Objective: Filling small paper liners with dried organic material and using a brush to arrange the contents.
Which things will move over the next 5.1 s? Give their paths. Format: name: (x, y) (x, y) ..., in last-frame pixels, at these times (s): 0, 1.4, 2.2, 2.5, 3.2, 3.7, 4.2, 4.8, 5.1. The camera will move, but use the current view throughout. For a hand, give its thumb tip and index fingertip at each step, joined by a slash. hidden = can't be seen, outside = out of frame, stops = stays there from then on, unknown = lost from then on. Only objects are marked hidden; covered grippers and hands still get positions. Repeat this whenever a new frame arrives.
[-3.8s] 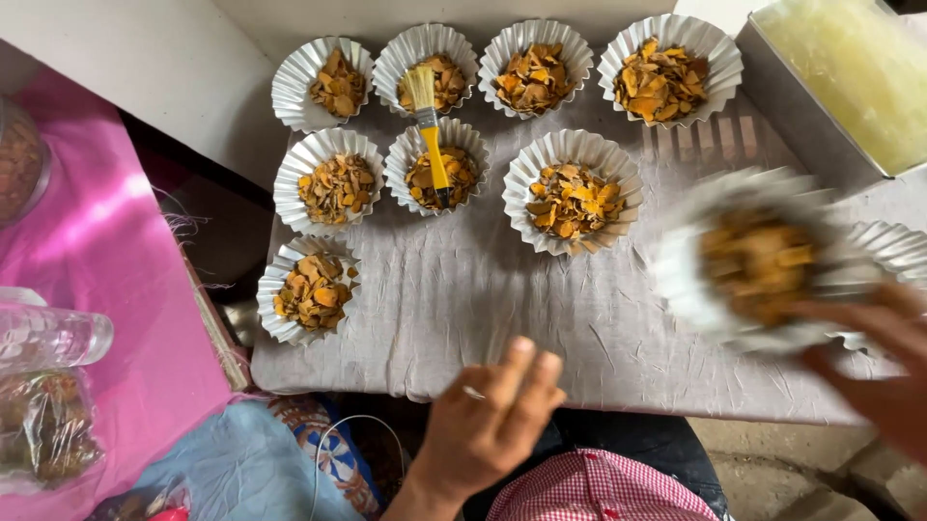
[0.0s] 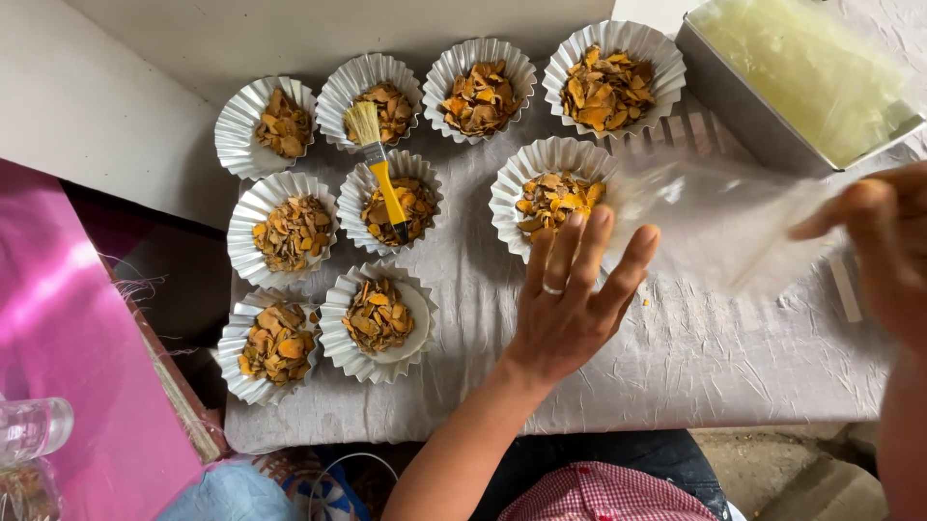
clear plastic bag: (717, 224) (648, 299) (642, 306) (648, 298) (648, 205) (648, 203) (635, 204) stops
left hand: (641, 257)/(645, 233) (631, 310)/(651, 302) (630, 328)/(620, 334) (620, 304)/(639, 285) (585, 240)/(563, 194) (564, 207)/(566, 196) (570, 187)/(569, 186) (585, 200)/(573, 181) (570, 195)/(579, 186)
right hand: (832, 196)/(809, 211) (618, 325)/(648, 233) (613, 340)/(627, 261) (626, 330)/(612, 248) (625, 246)/(626, 148) (609, 247)/(624, 140) (588, 253)/(611, 140) (580, 254)/(601, 146) (578, 253)/(603, 144)

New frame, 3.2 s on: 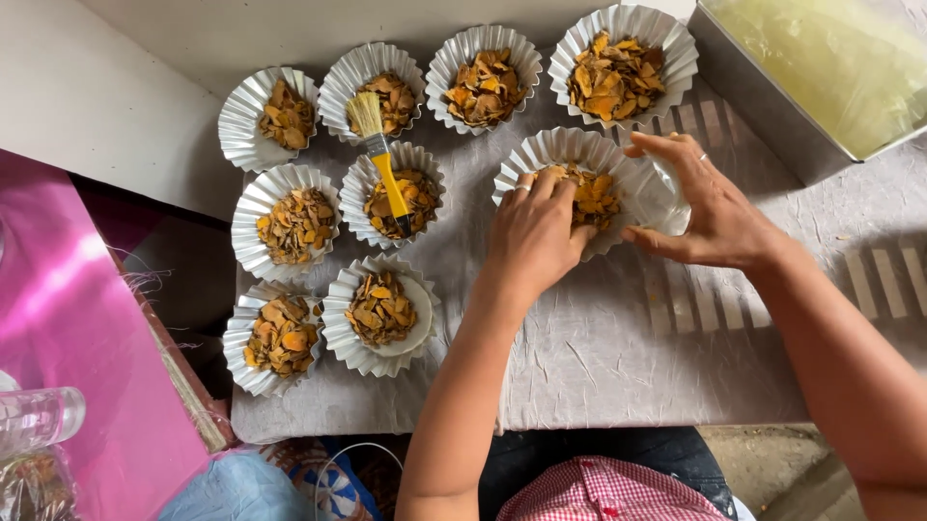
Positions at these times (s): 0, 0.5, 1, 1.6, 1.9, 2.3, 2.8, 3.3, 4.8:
clear plastic bag: (655, 194) (654, 192) (641, 193) (634, 196) (634, 196) (633, 196) (633, 197) (639, 193) (644, 196)
left hand: (590, 229)/(568, 183) (569, 196)/(571, 184) (573, 176)/(573, 174) (589, 189)/(578, 169) (574, 184)/(584, 175) (582, 189)/(582, 180) (595, 191)/(600, 143) (609, 193)/(607, 180) (556, 194)/(561, 188)
right hand: (630, 236)/(633, 135) (614, 237)/(631, 126) (592, 243)/(617, 126) (585, 244)/(607, 133) (583, 243)/(608, 130) (585, 243)/(603, 133) (585, 241)/(614, 128) (596, 231)/(636, 119) (617, 246)/(630, 136)

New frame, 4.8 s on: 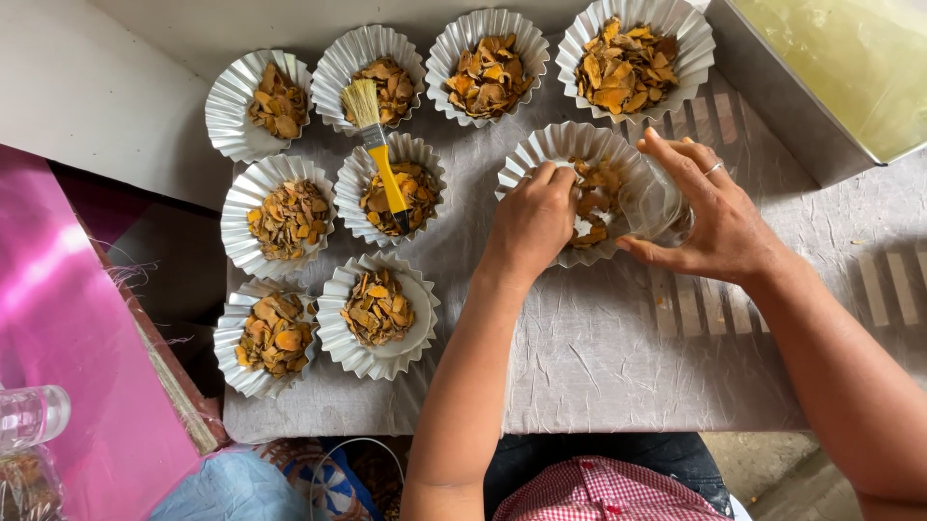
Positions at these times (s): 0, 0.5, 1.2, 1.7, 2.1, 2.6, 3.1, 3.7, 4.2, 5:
clear plastic bag: (659, 197) (664, 178) (619, 190) (617, 195) (621, 191) (632, 178) (646, 153) (641, 161) (610, 130) (605, 141)
bunch of dried turmeric slices: (594, 198) (584, 204) (569, 180) (569, 173) (569, 184) (593, 200) (633, 181) (649, 178) (612, 154) (600, 161)
left hand: (564, 191)/(569, 184) (578, 205)/(578, 209) (569, 155)/(563, 149) (585, 165)/(574, 154) (589, 170)/(585, 158) (632, 216)/(635, 195) (609, 201)/(613, 159) (618, 214)/(631, 187) (589, 184)/(588, 148) (577, 176)/(557, 155)
right hand: (628, 249)/(646, 133) (612, 230)/(630, 121) (578, 241)/(603, 120) (578, 221)/(609, 118) (576, 225)/(622, 114) (599, 224)/(637, 113) (680, 152)/(679, 144) (695, 140)/(674, 103) (667, 143)/(682, 112) (690, 155)/(693, 160)

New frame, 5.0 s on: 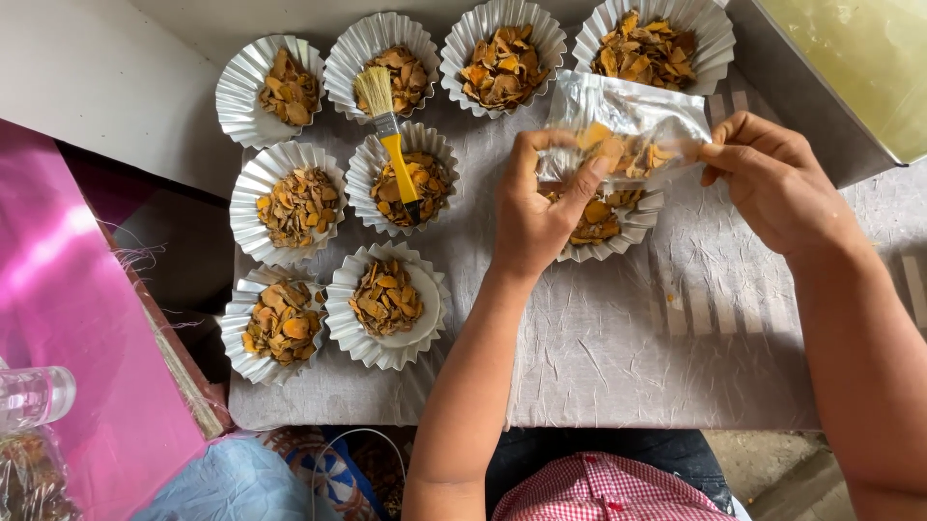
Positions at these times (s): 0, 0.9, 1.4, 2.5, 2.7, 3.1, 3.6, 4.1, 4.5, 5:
clear plastic bag: (626, 133) (649, 151) (688, 185) (682, 179) (675, 183) (668, 179) (660, 182) (652, 180) (653, 178) (664, 176)
bunch of dried turmeric slices: (620, 153) (656, 179) (584, 195) (610, 181) (608, 182) (605, 182) (607, 185) (609, 182) (619, 176) (647, 185)
left hand: (599, 167)/(578, 145) (652, 213)/(667, 184) (652, 202)/(671, 170) (583, 225)/(573, 205) (574, 213)/(585, 185) (602, 213)/(602, 189) (622, 201)/(622, 182) (625, 186)/(624, 161) (630, 174)/(625, 154) (660, 199)/(675, 193)
right hand: (711, 149)/(714, 155) (625, 236)/(702, 103) (658, 233)/(693, 133) (664, 235)/(679, 127) (656, 239)/(668, 132) (647, 235)/(669, 129) (632, 243)/(658, 126) (622, 245)/(650, 127) (621, 244)/(654, 126) (638, 231)/(670, 122)

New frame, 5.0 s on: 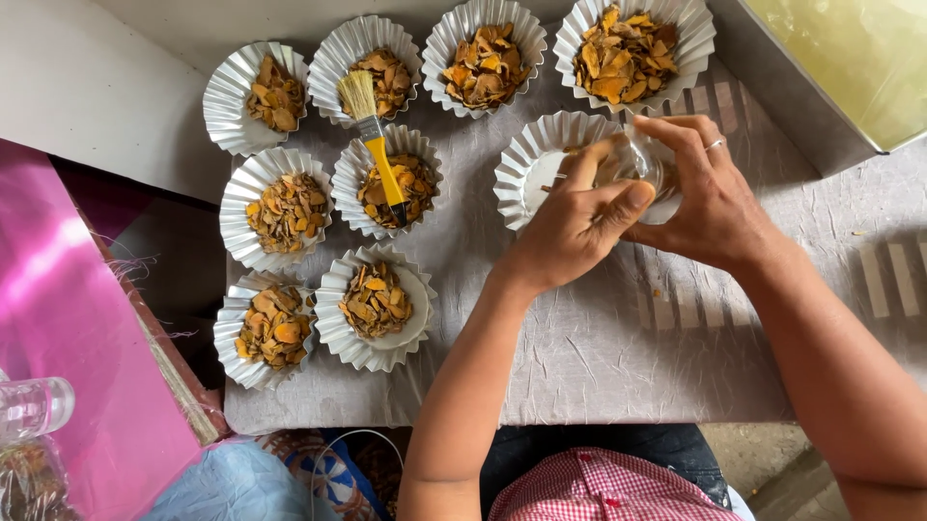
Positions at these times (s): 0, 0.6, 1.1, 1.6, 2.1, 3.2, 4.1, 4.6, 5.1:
clear plastic bag: (643, 171) (677, 142) (662, 151) (640, 166) (642, 162) (637, 172) (634, 172) (618, 180) (615, 178)
bunch of dried turmeric slices: (623, 181) (602, 194) (595, 189) (582, 150) (608, 157) (628, 181) (579, 197) (565, 200) (571, 179)
left hand: (634, 195)/(654, 187) (594, 214)/(586, 184) (550, 200)/(564, 203) (590, 158)/(597, 136) (625, 153)/(613, 119) (620, 194)/(637, 182) (541, 201)/(560, 184) (559, 223)/(559, 218) (595, 150)/(581, 152)
right hand: (621, 226)/(647, 116) (643, 201)/(692, 83) (630, 211)/(667, 97) (608, 229)/(641, 113) (602, 218)/(646, 116) (607, 217)/(639, 122) (603, 233)/(628, 117) (584, 234)/(610, 133) (583, 242)/(614, 126)

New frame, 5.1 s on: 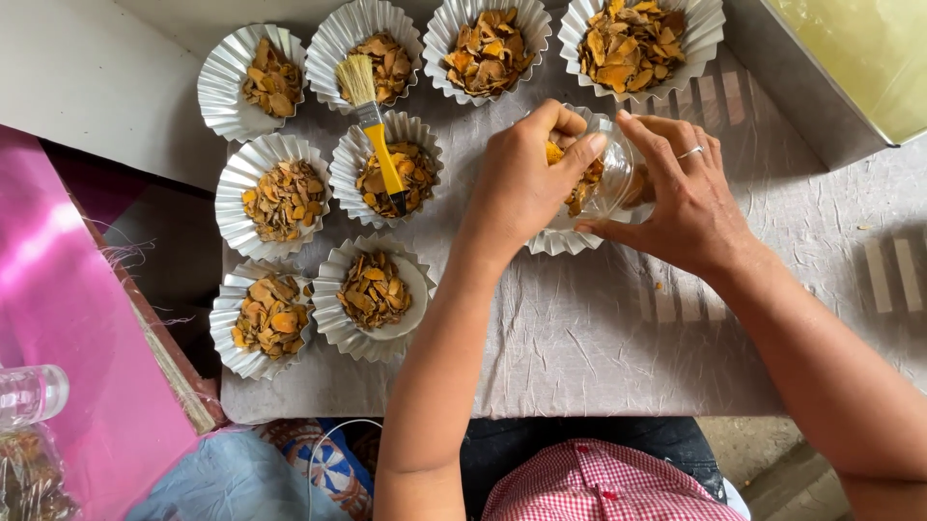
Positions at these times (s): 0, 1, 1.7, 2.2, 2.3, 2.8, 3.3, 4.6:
clear plastic bag: (620, 171) (633, 162) (663, 145) (647, 152) (645, 153) (638, 161) (627, 170) (637, 155)
bunch of dried turmeric slices: (577, 171) (643, 177) (662, 149) (651, 157) (651, 158) (658, 174) (650, 179) (635, 162)
left hand: (602, 142)/(587, 144) (636, 205)/(621, 160) (575, 205)/(603, 167) (556, 210)/(565, 188) (536, 203)/(553, 181) (533, 216)/(547, 205) (563, 184)/(560, 163) (516, 218)/(534, 205)
right hand: (585, 235)/(621, 118) (608, 200)/(641, 105) (634, 200)/(676, 76) (627, 213)/(657, 89) (626, 211)/(657, 91) (616, 219)/(640, 102) (605, 224)/(628, 114) (602, 212)/(651, 97)

